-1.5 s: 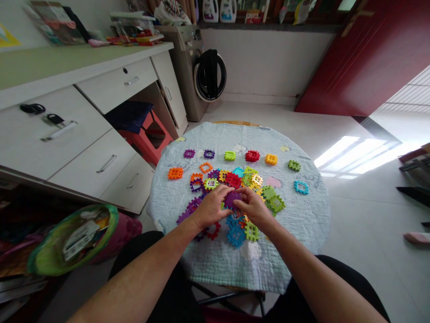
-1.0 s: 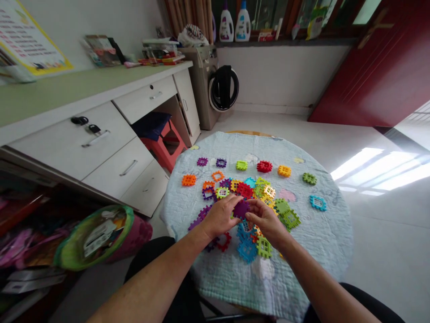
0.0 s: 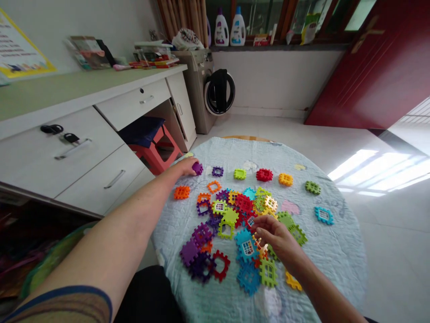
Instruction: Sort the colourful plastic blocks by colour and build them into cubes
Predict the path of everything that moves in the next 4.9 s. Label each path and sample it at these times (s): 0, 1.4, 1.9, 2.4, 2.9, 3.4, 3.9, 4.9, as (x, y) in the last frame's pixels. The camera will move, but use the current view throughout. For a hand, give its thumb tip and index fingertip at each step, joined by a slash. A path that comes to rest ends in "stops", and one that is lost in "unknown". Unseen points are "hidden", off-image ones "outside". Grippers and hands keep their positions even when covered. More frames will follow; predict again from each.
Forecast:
solid purple tile: (190, 251) (191, 248) (192, 246) (210, 240) (205, 228) (207, 230) (192, 197) (188, 193)
left hand: (195, 175)/(199, 165) (190, 262)/(191, 240) (191, 255)/(196, 237) (209, 237)/(212, 223) (207, 231)/(207, 217) (211, 241)/(213, 220) (204, 203)/(195, 192) (200, 197)/(193, 190)
right hand: (255, 230)/(254, 225) (254, 246)/(250, 247) (254, 244)/(250, 244) (240, 247)/(236, 231) (250, 242)/(244, 234) (282, 233)/(277, 227) (250, 245)/(245, 225) (230, 208)/(230, 190)

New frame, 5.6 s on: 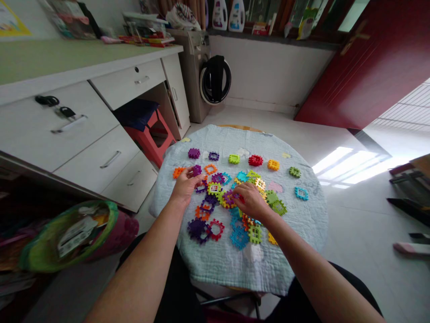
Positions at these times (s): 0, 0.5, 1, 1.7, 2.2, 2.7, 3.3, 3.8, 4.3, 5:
solid purple tile: (195, 170) (207, 176) (225, 190) (230, 203) (219, 181) (215, 152) (195, 149) stops
purple lattice tile: (230, 196) (230, 196) (230, 190) (230, 201) (221, 179) (215, 151) (196, 148) stops
left hand: (206, 175)/(198, 169) (216, 184)/(212, 171) (226, 202)/(230, 187) (228, 205)/(234, 201) (228, 192)/(226, 182) (212, 158)/(215, 152) (192, 154)/(195, 146) (191, 158)/(197, 151) (192, 160)/(198, 142) (221, 180)/(219, 173)
right hand: (234, 199)/(231, 198) (230, 202)/(226, 189) (227, 198)/(226, 186) (224, 215)/(224, 192) (244, 227)/(246, 195) (258, 212)/(257, 192) (256, 214)/(252, 197) (257, 213)/(253, 197) (257, 213)/(253, 197) (254, 215)/(249, 203)

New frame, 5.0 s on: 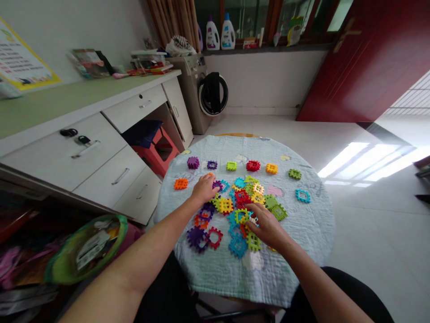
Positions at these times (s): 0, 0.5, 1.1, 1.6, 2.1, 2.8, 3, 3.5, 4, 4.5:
purple window tile: (217, 185) (218, 184) (196, 182) (198, 186) (203, 192) (195, 176) (189, 167) (188, 160) (195, 160) (192, 160)
left hand: (218, 188)/(216, 181) (222, 191)/(220, 181) (197, 183)/(197, 175) (203, 188)/(204, 183) (199, 196)/(211, 186) (199, 181)/(200, 169) (194, 173)/(193, 162) (188, 165)/(190, 155) (191, 164)/(197, 158) (213, 180)/(219, 171)
right hand: (249, 221)/(243, 209) (249, 220)/(243, 208) (251, 219)/(244, 208) (249, 220)/(243, 208) (251, 217)/(246, 207) (265, 212)/(256, 205) (264, 216)/(251, 208) (253, 222)/(239, 212) (252, 219)/(241, 211) (256, 215)/(246, 209)

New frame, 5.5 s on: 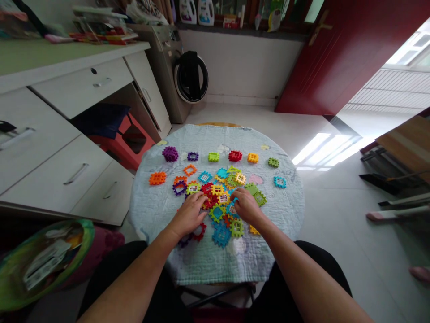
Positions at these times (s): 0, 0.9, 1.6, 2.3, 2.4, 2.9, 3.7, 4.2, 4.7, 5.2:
yellow lattice tile: (241, 179) (243, 172) (248, 170) (253, 157) stops
yellow window tile: (224, 197) (224, 197) (224, 197) (224, 197) (224, 197) (224, 197) (224, 196) (224, 196) (263, 215) (252, 204)
left hand: (206, 212)/(210, 201) (201, 190)/(202, 183) (200, 190)/(202, 185) (200, 190)/(202, 184) (199, 189)/(201, 184) (197, 185)/(198, 181) (199, 188)/(200, 182) (200, 189)/(202, 183) (201, 189)/(203, 183) (206, 192)/(208, 186)
right hand: (238, 203)/(229, 202) (241, 179)/(240, 166) (249, 177)/(247, 166) (253, 164)/(253, 153) (252, 165)/(253, 153) (252, 163)/(254, 147) (228, 201)/(221, 194) (223, 202)/(220, 191) (261, 223)/(257, 210) (248, 211)/(250, 199)

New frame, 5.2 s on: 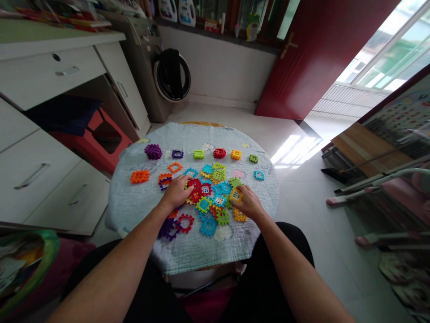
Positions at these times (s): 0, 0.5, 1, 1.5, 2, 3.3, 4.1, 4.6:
yellow window tile: (235, 195) (215, 191) stops
right hand: (232, 200)/(234, 190) (239, 195)/(243, 186) (242, 191)/(243, 187) (233, 198)/(236, 193) (247, 192)/(245, 187) (244, 190)/(250, 186) (232, 188)/(239, 182) (243, 189)/(247, 183)

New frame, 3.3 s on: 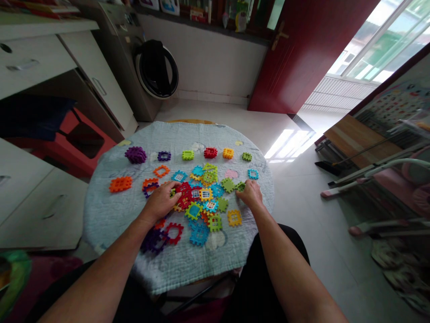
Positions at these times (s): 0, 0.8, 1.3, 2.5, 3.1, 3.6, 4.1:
green square tile: (240, 187) (230, 185) (238, 185) (247, 154) stops
right hand: (238, 192)/(244, 187) (225, 191)/(232, 183) (237, 190)/(241, 183) (247, 159)/(249, 151) (246, 161)/(247, 153) (247, 159)/(252, 146) (233, 201)/(231, 191)

